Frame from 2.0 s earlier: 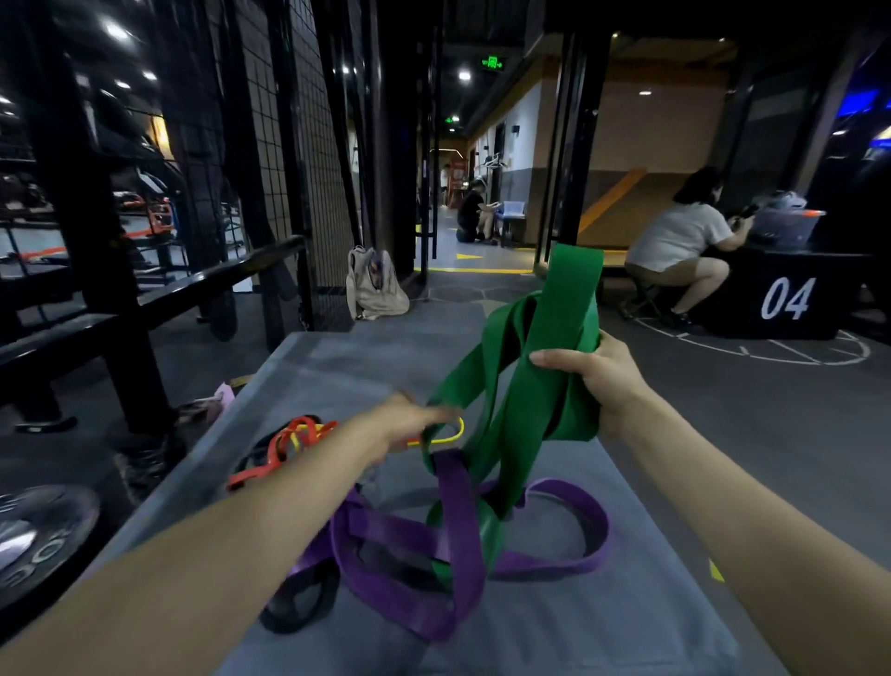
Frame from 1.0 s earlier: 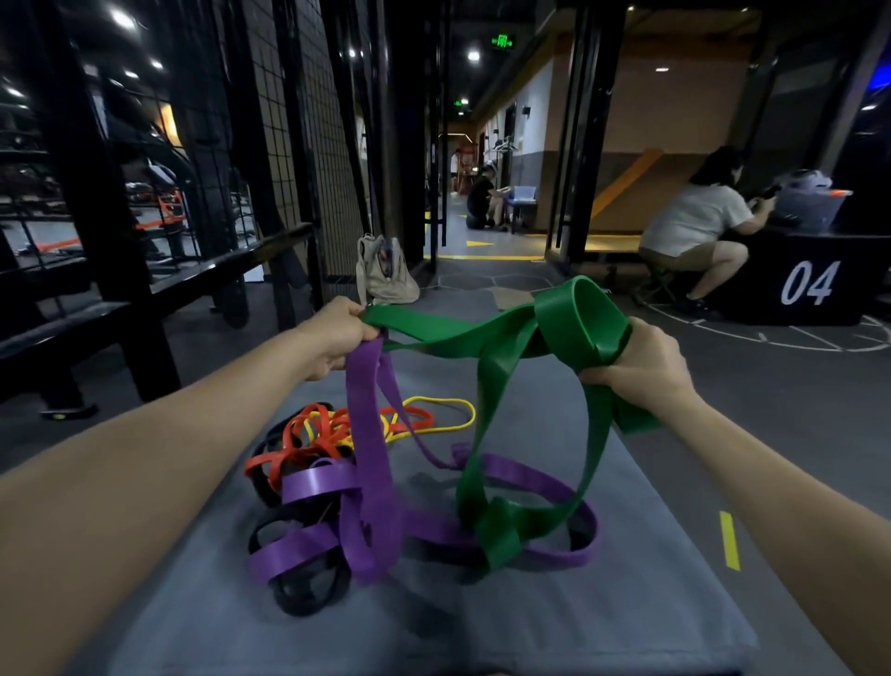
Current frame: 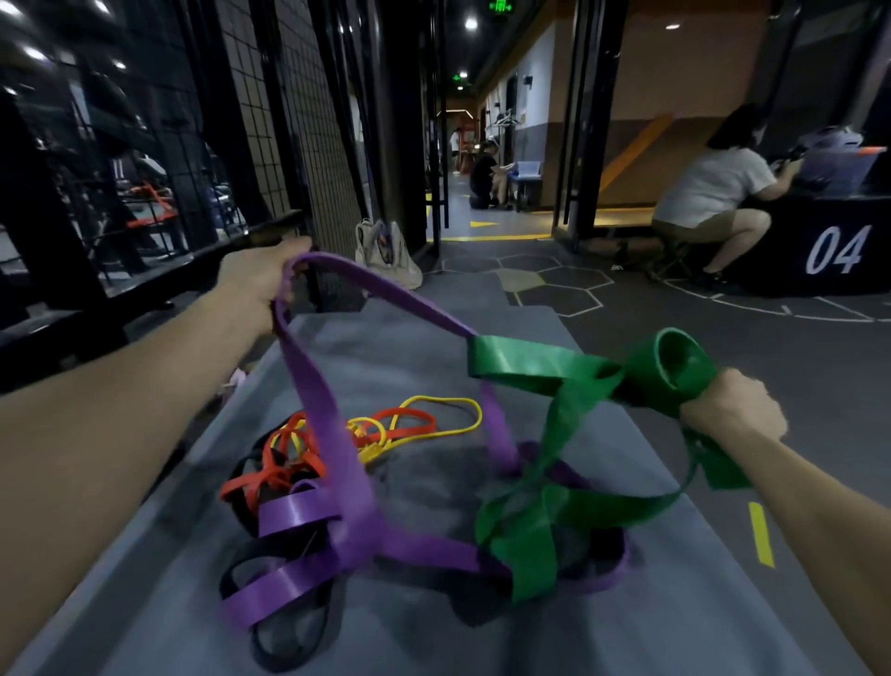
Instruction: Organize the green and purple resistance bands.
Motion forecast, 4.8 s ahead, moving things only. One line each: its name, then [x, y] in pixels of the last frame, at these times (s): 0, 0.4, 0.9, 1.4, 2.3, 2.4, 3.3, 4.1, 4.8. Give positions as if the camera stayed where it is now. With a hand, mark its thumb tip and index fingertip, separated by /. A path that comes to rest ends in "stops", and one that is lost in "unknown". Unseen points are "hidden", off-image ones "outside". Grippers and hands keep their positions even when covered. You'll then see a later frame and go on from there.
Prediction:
green resistance band: [585, 404] [568, 405] [574, 410] [556, 429] [554, 405] [574, 393] [571, 348] [580, 392] [530, 405]
purple resistance band: [355, 495] [397, 536] [440, 530] [439, 491] [392, 544] stops
left hand: [309, 243]/[301, 258] [450, 422]/[438, 382] [479, 445]/[494, 422] [467, 245]/[480, 257] [500, 462]/[477, 432] [488, 466]/[470, 444] [431, 308]/[432, 333] [453, 355]/[446, 369] [482, 407]/[429, 361]
right hand: [689, 415]/[706, 408] [645, 393]/[667, 373] [628, 405]/[656, 383] [610, 401]/[642, 382] [589, 387]/[627, 372] [603, 363]/[642, 351] [581, 339]/[620, 310] [582, 386]/[609, 362] [548, 318]/[552, 280]

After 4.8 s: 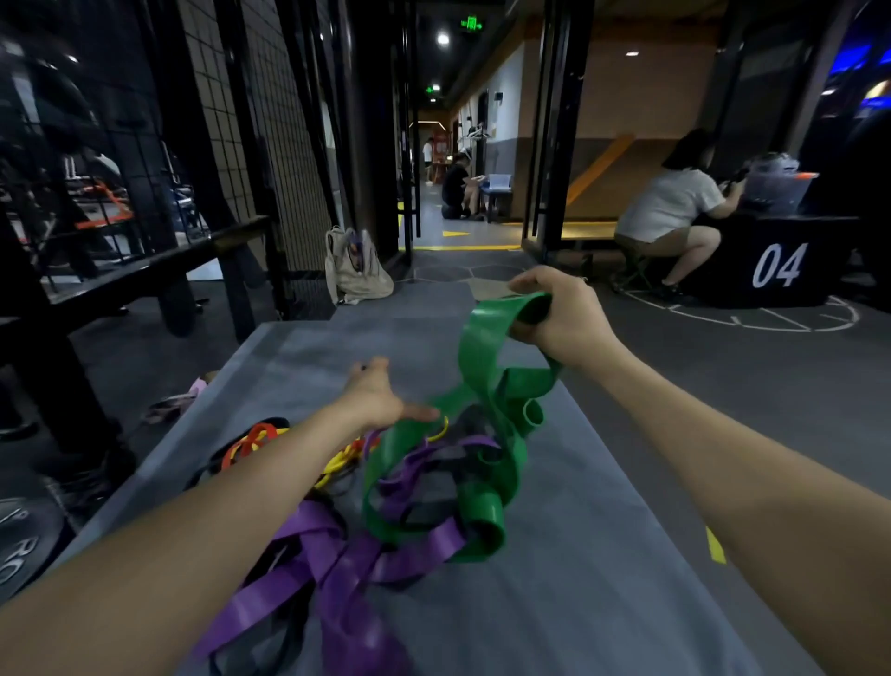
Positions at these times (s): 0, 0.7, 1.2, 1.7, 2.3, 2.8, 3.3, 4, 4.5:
green resistance band: [490, 411] [481, 416] [496, 330] [506, 384] [533, 429] [540, 444] [541, 488] [513, 479] [456, 441]
left hand: [444, 414]/[394, 368] [452, 241]/[459, 231] [417, 40]/[433, 29] [384, 293]/[394, 289] [389, 396]/[391, 363] [452, 438]/[453, 413] [486, 458]/[481, 428] [430, 404]/[411, 402] [299, 360]/[310, 362]
right hand: [507, 327]/[511, 290] [547, 292]/[531, 258] [470, 383]/[477, 354] [549, 324]/[550, 304] [573, 359]/[595, 377] [607, 390]/[619, 413] [638, 465]/[643, 477] [589, 432]/[596, 457] [584, 439]/[579, 447]

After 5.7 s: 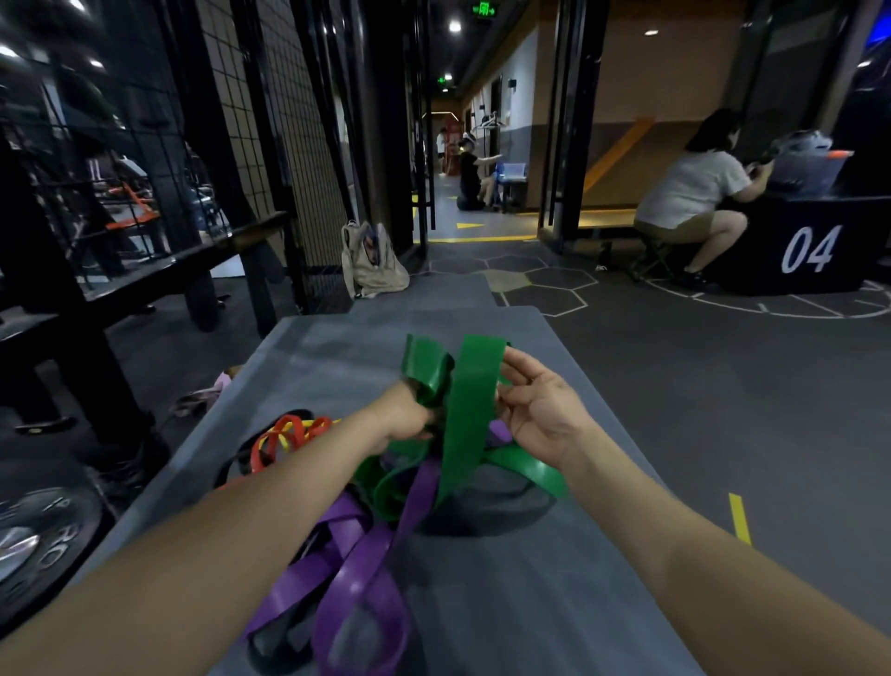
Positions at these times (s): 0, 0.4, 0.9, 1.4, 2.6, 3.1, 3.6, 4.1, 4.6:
green resistance band: [471, 425] [472, 458] [482, 475] [461, 480] [481, 457] [468, 471] [531, 453] [577, 468] [569, 503]
purple resistance band: [365, 557] [380, 559] [380, 559] [385, 567] [373, 558] [370, 558] [341, 551] [342, 533] [342, 533]
left hand: [444, 418]/[450, 405] [456, 462]/[474, 441] [416, 451]/[415, 442] [403, 440]/[390, 418] [414, 484]/[422, 467] [408, 475]/[439, 459] [357, 424]/[361, 422] [574, 547]/[536, 453] [479, 565]/[503, 504]
right hand: [492, 401]/[483, 358] [479, 432]/[473, 418] [515, 489]/[525, 499] [466, 470]/[469, 462] [493, 447]/[466, 426] [509, 511]/[501, 502] [653, 329]/[650, 327] [651, 303]/[643, 305] [639, 411]/[644, 405]

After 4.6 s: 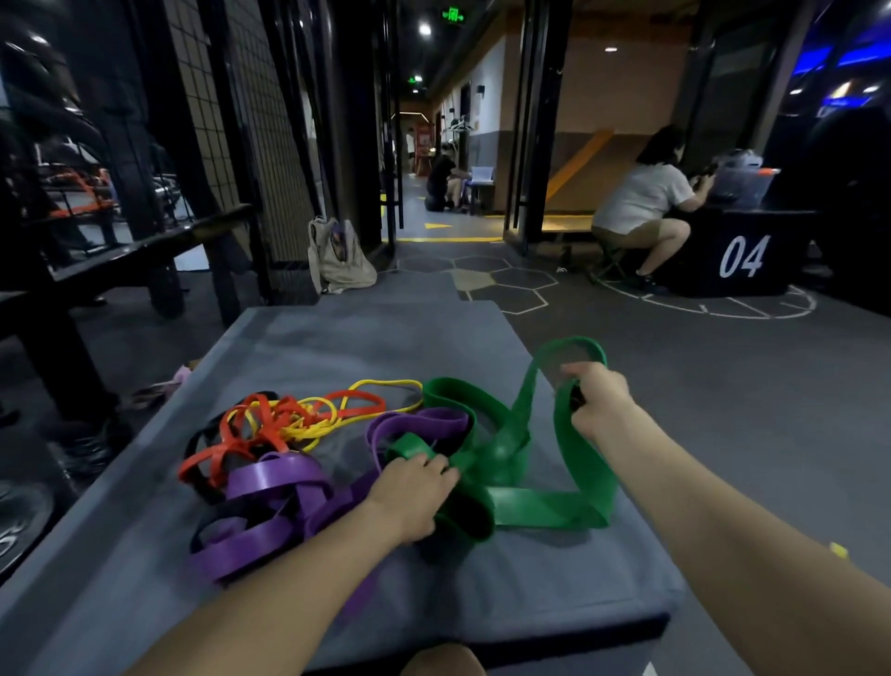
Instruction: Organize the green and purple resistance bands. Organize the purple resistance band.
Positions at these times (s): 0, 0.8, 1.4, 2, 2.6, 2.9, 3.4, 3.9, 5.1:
green resistance band: [504, 453] [477, 456] [518, 437] [504, 295] [460, 359] [466, 359] [456, 352] [457, 363] [457, 363]
purple resistance band: [306, 502] [306, 502] [306, 502] [306, 502] [306, 502] [306, 502] [306, 502] [306, 502] [353, 482]
left hand: [429, 513]/[452, 463] [431, 492]/[451, 451] [437, 469]/[471, 417] [444, 295]/[469, 261] [407, 359]/[411, 328] [428, 358]/[414, 347] [411, 361]/[398, 355] [320, 464]/[322, 450] [287, 501]/[280, 497]
right hand: [564, 377]/[571, 374] [467, 417]/[524, 410] [521, 407]/[543, 396] [522, 274]/[534, 265] [478, 341]/[495, 335] [479, 357]/[498, 353] [470, 360]/[480, 361] [361, 468]/[353, 464] [397, 432]/[385, 425]

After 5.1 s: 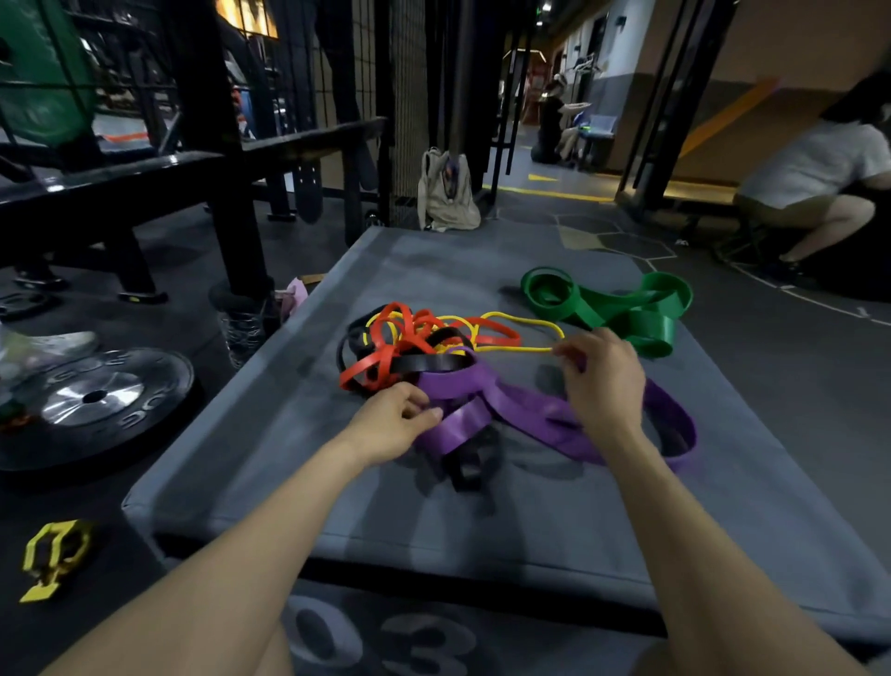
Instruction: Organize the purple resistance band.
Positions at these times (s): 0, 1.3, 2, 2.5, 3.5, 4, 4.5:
purple resistance band: [508, 407] [524, 382] [445, 397] [451, 412] [475, 388] [488, 400] [483, 406]
black resistance band: [459, 453] [469, 442] [448, 448] [435, 456] [517, 412] stops
left hand: [443, 410]/[431, 405] [446, 352]/[446, 345] [383, 357]/[396, 344] [416, 416]/[423, 354] [348, 342]/[343, 343] [460, 376]/[517, 342] [486, 378]/[467, 374]
right hand: [571, 363]/[556, 353] [539, 364]/[560, 392] [455, 384]/[444, 371] [430, 387]/[416, 381] [525, 364]/[529, 385] [500, 374]/[510, 387] [507, 370]/[512, 382]

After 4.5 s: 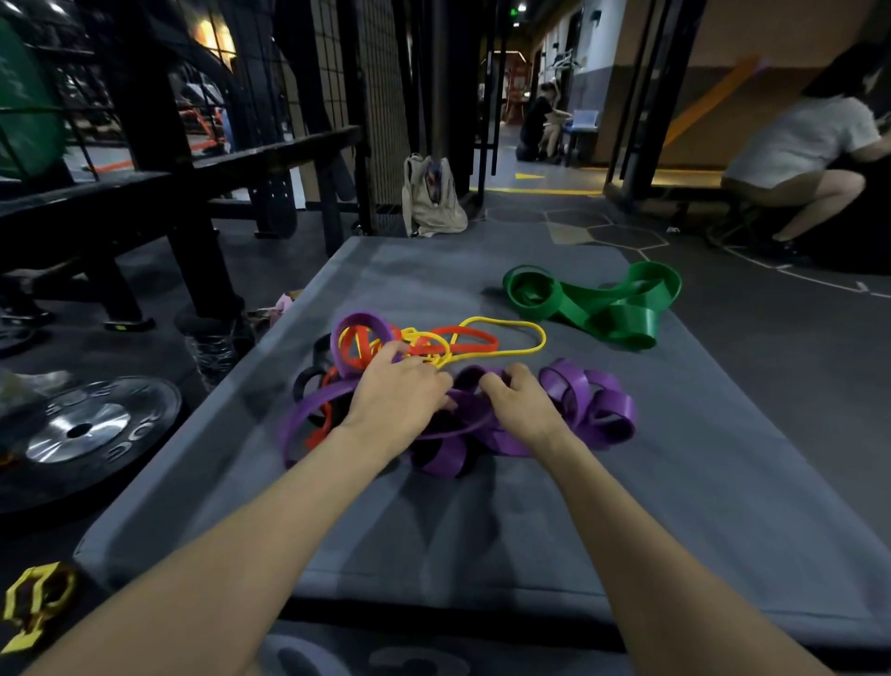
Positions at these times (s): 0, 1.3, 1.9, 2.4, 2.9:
purple resistance band: [466, 414] [457, 413] [427, 374] [398, 363] [386, 362]
black resistance band: [439, 446] [439, 446] [439, 446] [439, 446] [404, 397]
left hand: [459, 387]/[440, 383] [451, 381]/[485, 356] [413, 321]/[389, 320] [300, 312]/[293, 326] [338, 317]/[338, 322]
right hand: [482, 376]/[489, 388] [508, 408]/[498, 390] [520, 363]/[506, 346] [560, 385]/[545, 382] [425, 391]/[449, 349]

